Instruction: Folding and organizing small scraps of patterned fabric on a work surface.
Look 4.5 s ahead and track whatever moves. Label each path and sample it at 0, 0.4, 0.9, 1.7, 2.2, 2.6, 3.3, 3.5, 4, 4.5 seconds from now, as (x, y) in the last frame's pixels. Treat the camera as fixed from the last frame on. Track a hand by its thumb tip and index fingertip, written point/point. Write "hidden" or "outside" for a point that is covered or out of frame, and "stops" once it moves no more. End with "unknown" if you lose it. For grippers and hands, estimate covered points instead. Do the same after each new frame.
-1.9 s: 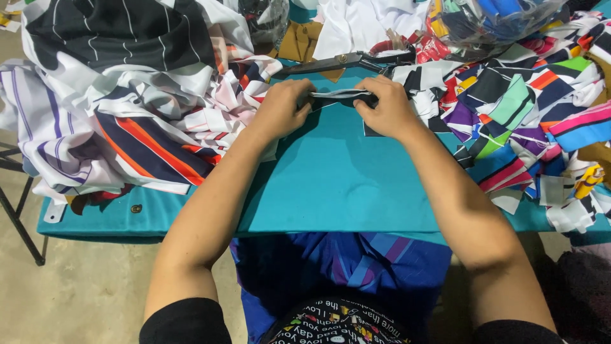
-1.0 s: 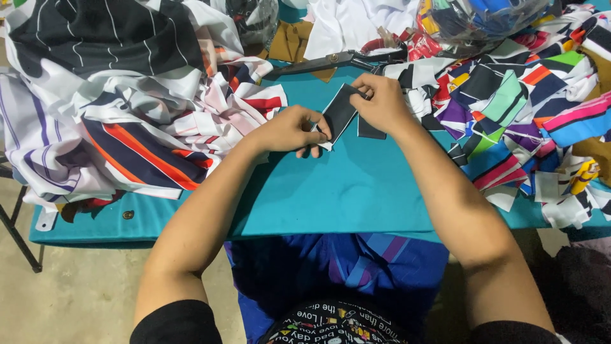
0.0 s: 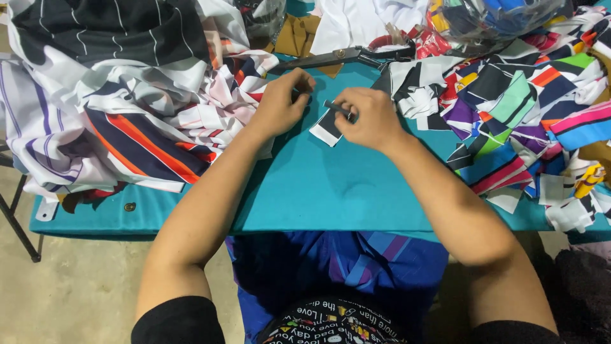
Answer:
folded black fabric piece with white edges: (329, 126) (329, 126) (328, 129) (327, 100) (333, 100) stops
small black fabric rectangle: (342, 110) (329, 127) (328, 127) hidden hidden hidden hidden hidden hidden hidden
left hand: (306, 96)/(313, 87) (319, 106)/(321, 100) (327, 132)/(328, 103) (315, 105)/(321, 98) (322, 107)/(318, 90) (321, 110)/(318, 100) stops
right hand: (340, 110)/(336, 105) (321, 120)/(329, 112) (336, 113)/(338, 111) (335, 106)/(332, 83) (341, 100)/(337, 98) (338, 99)/(335, 100) (338, 101)/(332, 98) (338, 100)/(333, 99) stops

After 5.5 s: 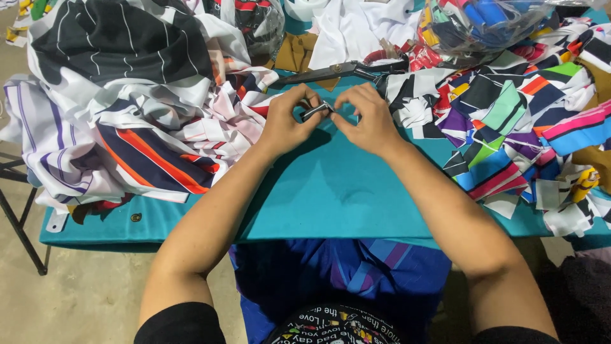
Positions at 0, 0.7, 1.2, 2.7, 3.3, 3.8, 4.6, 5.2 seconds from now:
folded black fabric piece with white edges: (316, 112) (317, 115) (323, 119) (332, 121) (329, 120) (325, 120) (335, 113) (366, 109)
left hand: (324, 111)/(318, 107) (327, 115)/(317, 112) (331, 125)/(326, 122) (324, 123)/(328, 115) (322, 117)/(326, 112) (318, 112)/(325, 110) (331, 121)/(334, 111) (340, 114)/(346, 106)
right hand: (333, 112)/(335, 109) (337, 117)/(329, 101) (337, 104)/(324, 100) (338, 120)/(334, 116) (341, 120)/(332, 113) (343, 118)/(328, 111) (338, 119)/(335, 112) (364, 103)/(358, 101)

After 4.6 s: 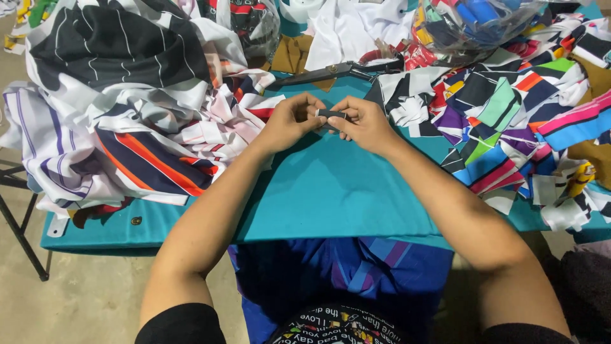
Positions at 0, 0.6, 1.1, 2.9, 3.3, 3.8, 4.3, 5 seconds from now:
folded black fabric piece with white edges: (330, 115) (361, 110) (348, 105) hidden hidden hidden hidden hidden
long black and white fabric strip: (381, 88) (381, 88) (381, 88) (381, 88) (381, 88) (381, 88) (384, 89) (341, 101)
left hand: (326, 123)/(329, 113) (335, 116)/(341, 108) (349, 111)/(353, 106) (346, 113)/(349, 114) (344, 115)/(346, 116) (341, 117)/(342, 117) (390, 93)/(380, 80) (247, 68)/(255, 88)
right hand: (333, 120)/(330, 113) (358, 105)/(352, 102) (354, 107)/(347, 101) outside (457, 101)/(471, 77) (441, 77)/(440, 80) (416, 95)/(434, 79) (423, 93)/(434, 80)

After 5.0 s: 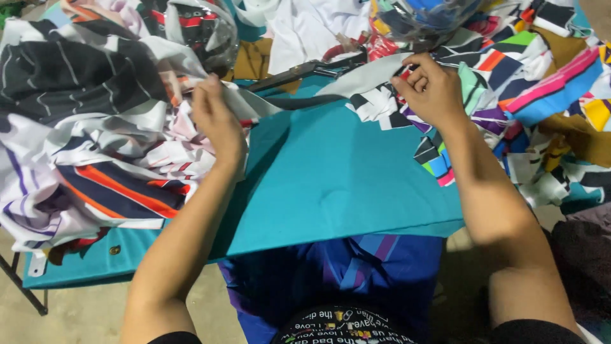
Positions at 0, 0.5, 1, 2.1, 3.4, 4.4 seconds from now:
long black and white fabric strip: (310, 100) (305, 108) (266, 99) (279, 101) (305, 118) (308, 120)
bunch of black and white fabric offcuts: (378, 105) (382, 102) (478, 55) (447, 57) stops
left hand: (209, 81)/(222, 99) (298, 125)/(302, 97) (265, 97)/(265, 103) (284, 108)/(285, 89) (306, 124)/(313, 120) (304, 126)/(305, 114)
right hand: (394, 81)/(403, 67) (383, 103)/(384, 88) (465, 42)/(488, 48) (312, 101)/(320, 113) (348, 86)/(325, 73) (338, 86)/(323, 78)

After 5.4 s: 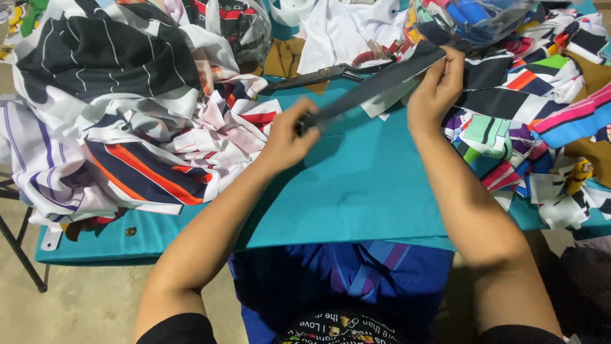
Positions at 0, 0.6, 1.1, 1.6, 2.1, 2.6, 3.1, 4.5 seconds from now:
long black and white fabric strip: (372, 88) (357, 143) (356, 143) (359, 142) (349, 138) (343, 144) (342, 142) (350, 142)
left hand: (319, 127)/(318, 122) (347, 140)/(345, 136) (338, 123)/(342, 120) (323, 110)/(316, 100) (316, 108)/(319, 92) (316, 111)/(323, 90) (321, 115)/(323, 90) (333, 128)/(329, 94)
right hand: (444, 61)/(435, 52) (347, 101)/(338, 101) (343, 101)/(332, 99) (392, 108)/(366, 90) (349, 100)/(360, 104) (328, 118)/(332, 104) (325, 117)/(330, 121) (345, 108)/(348, 124)

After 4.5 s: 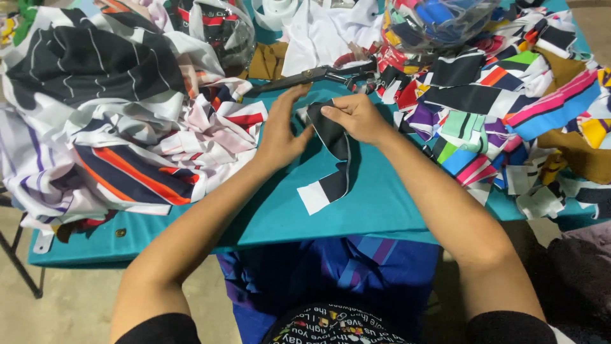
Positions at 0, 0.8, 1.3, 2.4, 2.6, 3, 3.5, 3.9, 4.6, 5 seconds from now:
long black and white fabric strip: (332, 139) (360, 132) (343, 135) (326, 128) (315, 119) (306, 114) (301, 106) (326, 110) stops
left hand: (314, 125)/(308, 92) (345, 138)/(336, 143) (312, 100)/(309, 96) (289, 85)/(296, 80) (267, 75)/(271, 70) (258, 75)/(262, 75) (252, 75)/(257, 74) (320, 119)/(312, 115) (308, 104)/(299, 106) (306, 101)/(296, 105)
right hand: (328, 106)/(331, 121) (339, 97)/(337, 94) (331, 134)/(326, 117) (317, 116)/(319, 121) (318, 124)/(317, 126) (317, 113)/(315, 125) (319, 120)/(319, 121) (323, 110)/(321, 104) stops

